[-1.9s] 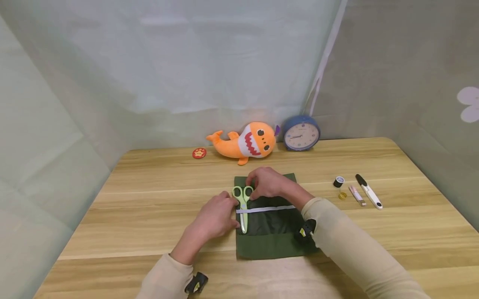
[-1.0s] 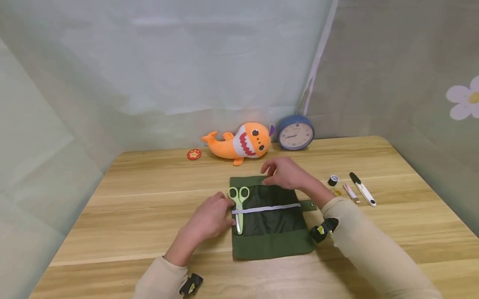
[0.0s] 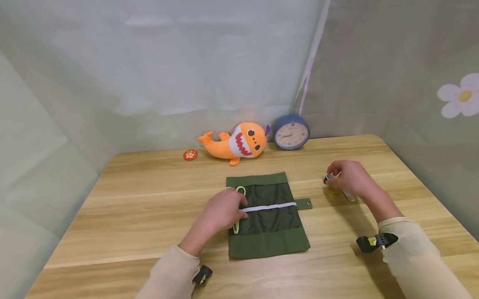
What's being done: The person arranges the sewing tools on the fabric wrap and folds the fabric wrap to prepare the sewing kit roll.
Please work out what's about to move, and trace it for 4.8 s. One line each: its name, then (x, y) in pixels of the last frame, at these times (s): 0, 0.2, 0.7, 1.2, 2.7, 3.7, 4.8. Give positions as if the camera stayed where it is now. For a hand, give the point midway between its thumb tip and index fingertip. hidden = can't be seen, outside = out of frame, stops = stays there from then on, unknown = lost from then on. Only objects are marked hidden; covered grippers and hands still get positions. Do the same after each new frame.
black thread spool: (328, 179) (325, 179) (323, 176) (316, 175) (253, 198) (251, 201) (250, 206)
right hand: (320, 179) (320, 179) (317, 178) (309, 175) (246, 197) (243, 200) (241, 200)

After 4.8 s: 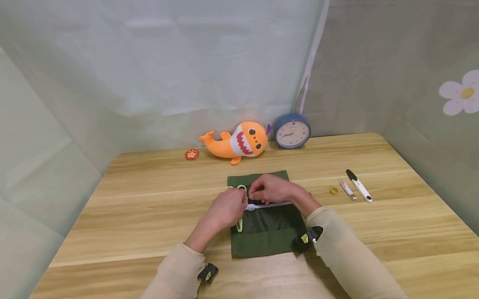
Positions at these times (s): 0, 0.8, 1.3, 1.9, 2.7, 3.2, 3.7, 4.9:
white thread snips with black cap: (359, 186) (359, 186) (359, 186) (359, 186) (359, 186) (358, 184) (356, 176) (302, 173)
left hand: (234, 206) (235, 211) (235, 212) (237, 213) (254, 208) (253, 210) stops
right hand: (243, 198) (244, 209) (244, 212) (249, 195) (361, 188) (358, 197) (358, 183) (306, 166)

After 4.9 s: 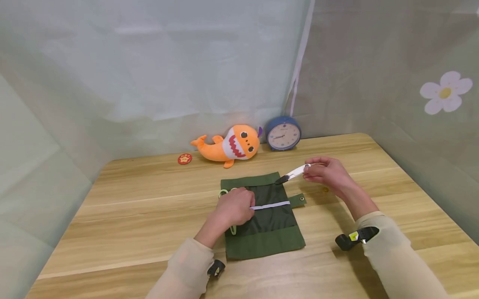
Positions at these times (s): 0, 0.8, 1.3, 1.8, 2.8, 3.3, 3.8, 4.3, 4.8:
white thread snips with black cap: (293, 174) (274, 181) (262, 187) (258, 195) (257, 209) (259, 212) (261, 216) stops
left hand: (243, 211) (244, 211) (243, 211) (243, 211) (243, 210) (242, 211) (243, 210) (246, 203) (254, 208)
right hand: (297, 167) (272, 170) (258, 174) (249, 178) (246, 193) (245, 195) (276, 176) (316, 179) (319, 191)

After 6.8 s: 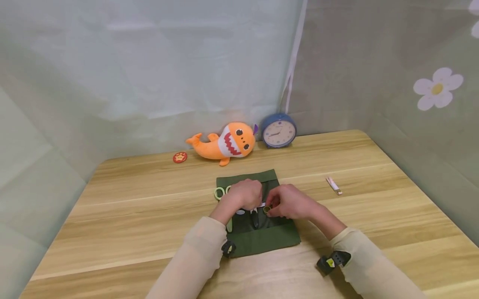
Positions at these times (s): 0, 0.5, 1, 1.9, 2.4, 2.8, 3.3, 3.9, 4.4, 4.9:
small pink and white needle case: (334, 185) (334, 185) (334, 185) (334, 185) (334, 185) (334, 185) (334, 185) (334, 184) (323, 176) (309, 173)
left hand: (249, 203) (249, 202) (249, 202) (251, 208) (253, 207) (252, 206) (254, 205) (264, 203) stops
right hand: (261, 213) (262, 212) (259, 211) (257, 206) (258, 205) (258, 205) (301, 174) (329, 194) (322, 183) (309, 176)

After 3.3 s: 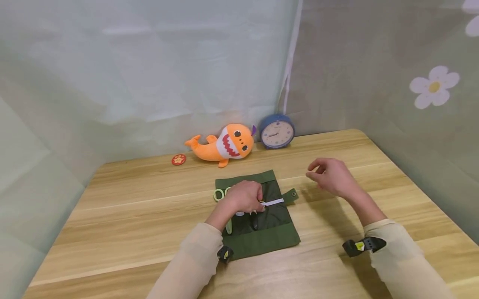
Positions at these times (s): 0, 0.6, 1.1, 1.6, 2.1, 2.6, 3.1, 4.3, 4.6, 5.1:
small pink and white needle case: (333, 185) (333, 184) (321, 176) (308, 173) (299, 172) (283, 185) (280, 191) (278, 200) (278, 203) (279, 204)
left hand: (253, 206) (263, 204) stops
right hand: (300, 174) (328, 194) (320, 183) (308, 176) (298, 170) (278, 175) (274, 180) (269, 189) stops

